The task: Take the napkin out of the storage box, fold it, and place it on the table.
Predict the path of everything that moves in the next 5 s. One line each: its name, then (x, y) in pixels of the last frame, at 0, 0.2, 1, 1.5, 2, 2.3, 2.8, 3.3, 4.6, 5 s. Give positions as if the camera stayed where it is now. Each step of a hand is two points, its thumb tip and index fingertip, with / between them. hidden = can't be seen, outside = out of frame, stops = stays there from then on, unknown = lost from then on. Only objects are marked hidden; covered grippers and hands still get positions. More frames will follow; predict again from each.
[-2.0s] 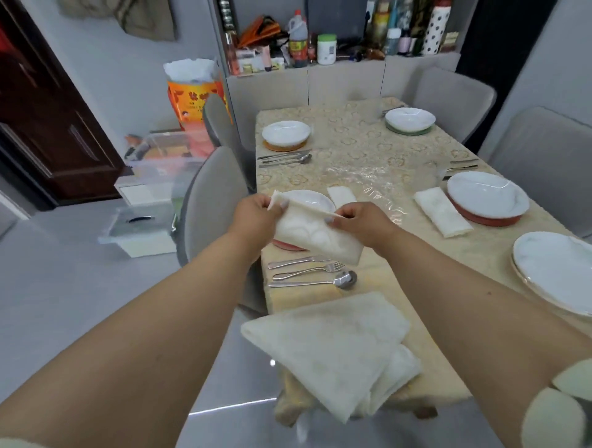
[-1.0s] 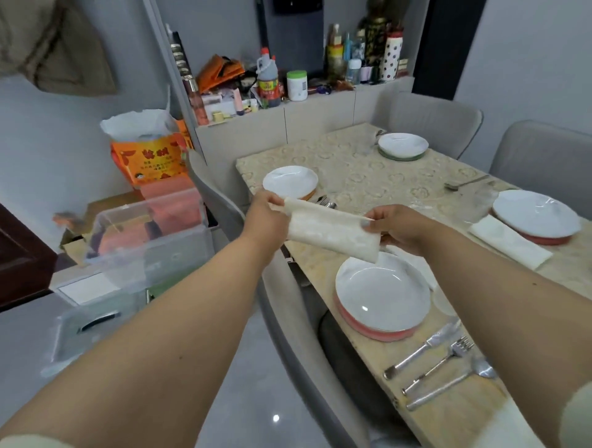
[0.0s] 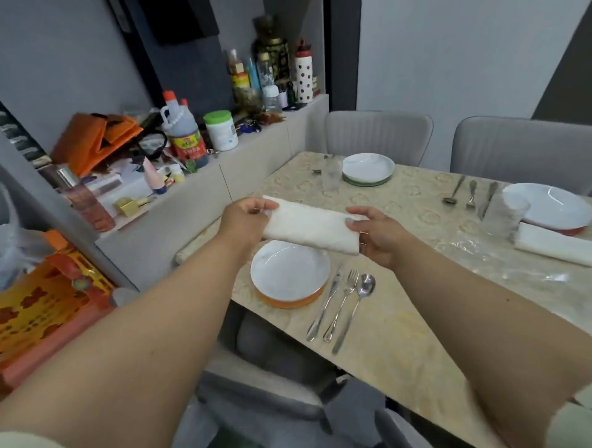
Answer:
folded cream cloth napkin: (310, 225) (301, 204) (301, 220) (307, 230) (307, 223) (307, 224) (316, 225) stops
left hand: (268, 211)/(278, 208) (265, 193)/(273, 190) (277, 211)/(284, 208) (289, 223)/(294, 219) (291, 223)/(294, 215) (291, 221)/(294, 214) (296, 224)/(305, 218) (296, 216)/(304, 208) outside outside
right hand: (346, 224)/(345, 212) (332, 200)/(336, 194) (323, 216)/(330, 216) (330, 217)/(327, 216) (303, 233)/(307, 231) (298, 224)/(319, 227) (308, 225)/(320, 225) (307, 214)/(323, 210) outside outside

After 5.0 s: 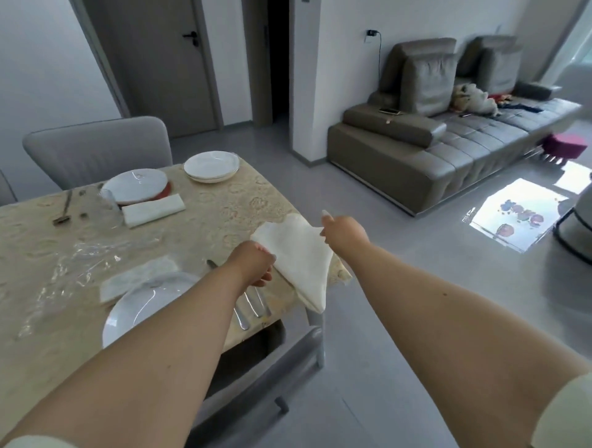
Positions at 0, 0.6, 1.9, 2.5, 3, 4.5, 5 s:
cream patterned cloth napkin: (298, 254) (294, 267) (270, 260) (258, 248) (252, 240) (249, 234) (244, 236)
pile of cream cloth napkins: (305, 272) (307, 281) (301, 270) (293, 265) (288, 264) (288, 271) (286, 275)
left hand: (269, 259)/(273, 260) (281, 255)/(274, 260) (249, 186)/(260, 197) (229, 175)/(239, 183) (219, 171)/(229, 172) (239, 163)/(243, 170) (226, 154)/(226, 162)
right hand: (324, 211)/(324, 234) (310, 231)/(316, 229) (270, 199)/(273, 208) (261, 192)/(263, 203) (263, 182)/(263, 188) (275, 185)/(269, 216) (302, 231)/(269, 223)

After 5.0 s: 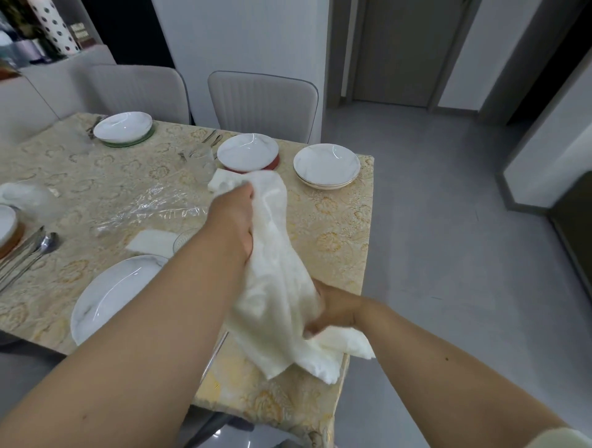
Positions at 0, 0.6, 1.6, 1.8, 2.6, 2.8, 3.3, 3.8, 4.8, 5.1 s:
cream patterned cloth napkin: (273, 272) (287, 282) (284, 281) (301, 269) (304, 255) (332, 237) (333, 236) (310, 225) (301, 216) (302, 214)
pile of cream cloth napkins: (301, 342) (316, 365) (338, 380) (332, 372) (309, 363) (239, 364) stops
left hand: (253, 184)/(259, 191) (272, 174)/(279, 187) (338, 356)/(338, 320) (314, 281)/(293, 252) (286, 156)/(284, 186) (326, 153)/(322, 180) (304, 229)/(285, 232) (264, 228)/(259, 234) (284, 237)/(283, 263) (279, 248)/(275, 251)
right hand: (301, 340)/(295, 285) (328, 298)/(314, 295) (292, 256)/(303, 252) (291, 228)/(288, 227) (319, 238)/(306, 260) (353, 198)/(326, 221) (344, 182)/(338, 177) (318, 151)/(307, 142) (303, 177)/(312, 180) (300, 167)/(296, 167)

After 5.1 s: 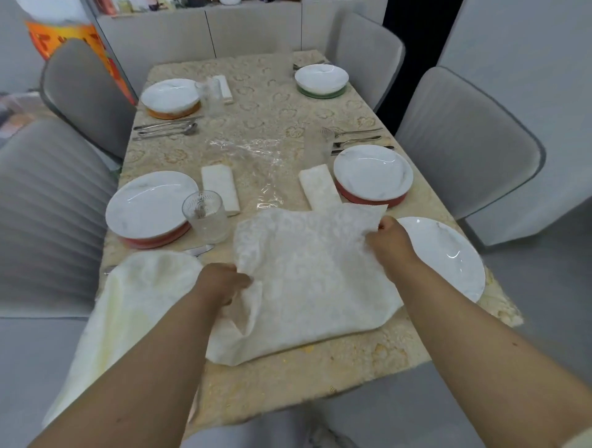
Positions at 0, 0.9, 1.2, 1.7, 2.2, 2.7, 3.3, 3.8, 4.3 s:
cream patterned cloth napkin: (310, 279) (280, 336) (269, 334) (274, 288) (263, 298) (253, 313) (244, 330) (240, 342) (248, 338)
left hand: (251, 282)/(246, 281) (195, 313)/(197, 298) (176, 309)/(162, 312) (196, 241)/(186, 225) (218, 310)/(208, 319) (185, 378)/(174, 378) (156, 412)/(161, 375) (153, 406)/(152, 370) (136, 373)/(128, 357)
right hand: (368, 234)/(364, 230) (325, 265)/(328, 250) (306, 266)/(302, 239) (343, 217)/(344, 204) (302, 280)/(315, 278) (300, 285)/(311, 289) (269, 306)/(279, 310) (265, 310)/(273, 317) (272, 310)/(276, 307)

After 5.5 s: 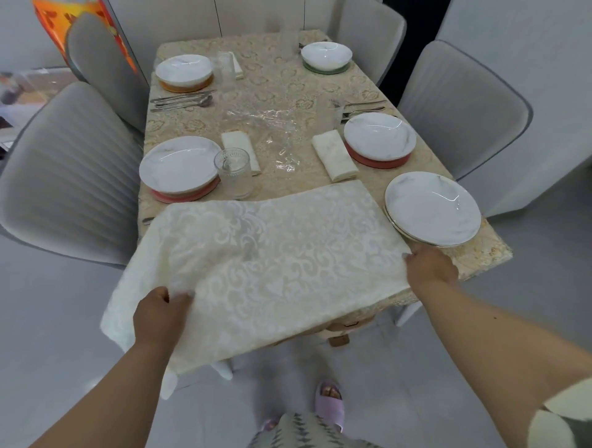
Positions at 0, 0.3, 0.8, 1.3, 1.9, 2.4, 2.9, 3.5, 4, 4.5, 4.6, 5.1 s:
cream patterned cloth napkin: (287, 268) (282, 267) (280, 271) (285, 271) (290, 258) (291, 282) (299, 291) (299, 292) (293, 295) (279, 261) stops
left hand: (187, 292)/(172, 309) (192, 286)/(170, 284) (201, 229)/(189, 218) (211, 225)/(198, 203) (187, 202)/(187, 206) (202, 312)/(204, 313) (210, 362)/(216, 363) (200, 319)/(174, 316) (199, 303)/(183, 321) (176, 229)/(168, 227) (183, 228)/(167, 210) (257, 259)/(244, 235)
right hand: (410, 251)/(415, 256) (372, 244)/(374, 231) (344, 234)/(352, 227) (316, 209)/(315, 186) (326, 193)/(330, 189) (371, 246)/(366, 250) (386, 282)/(374, 282) (355, 264)/(349, 260) (309, 263)/(308, 247) (310, 228)/(321, 230) (315, 227)/(318, 223) (286, 266)/(288, 239)

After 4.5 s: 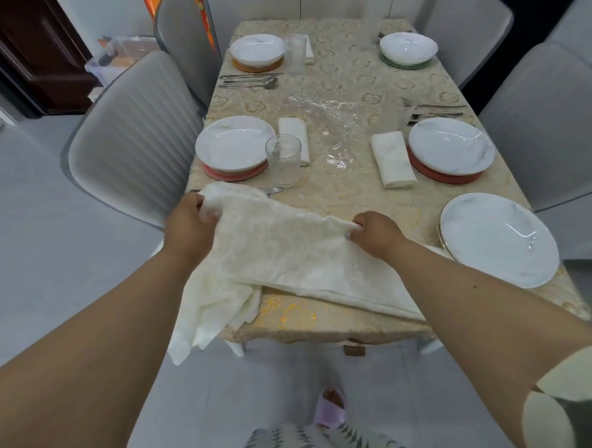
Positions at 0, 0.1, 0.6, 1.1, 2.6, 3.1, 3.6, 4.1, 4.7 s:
cream patterned cloth napkin: (310, 259) (312, 254) (311, 257) (323, 250) (303, 252) (259, 228) (263, 246) (326, 248) (366, 266)
left hand: (216, 206)/(209, 202) (223, 205)/(211, 185) (288, 251)/(280, 224) (328, 301)/(321, 283) (356, 304)/(357, 270) (329, 273)/(314, 253) (271, 269)/(273, 273) (304, 265)/(304, 271) (338, 245)/(334, 258)
right hand: (350, 232)/(361, 236) (355, 232)/(359, 227) (315, 266)/(324, 238) (344, 303)/(355, 288) (403, 255)/(409, 256) (279, 202)/(280, 203) (292, 215)/(302, 205) (351, 251)/(378, 245) (391, 234)/(401, 242)

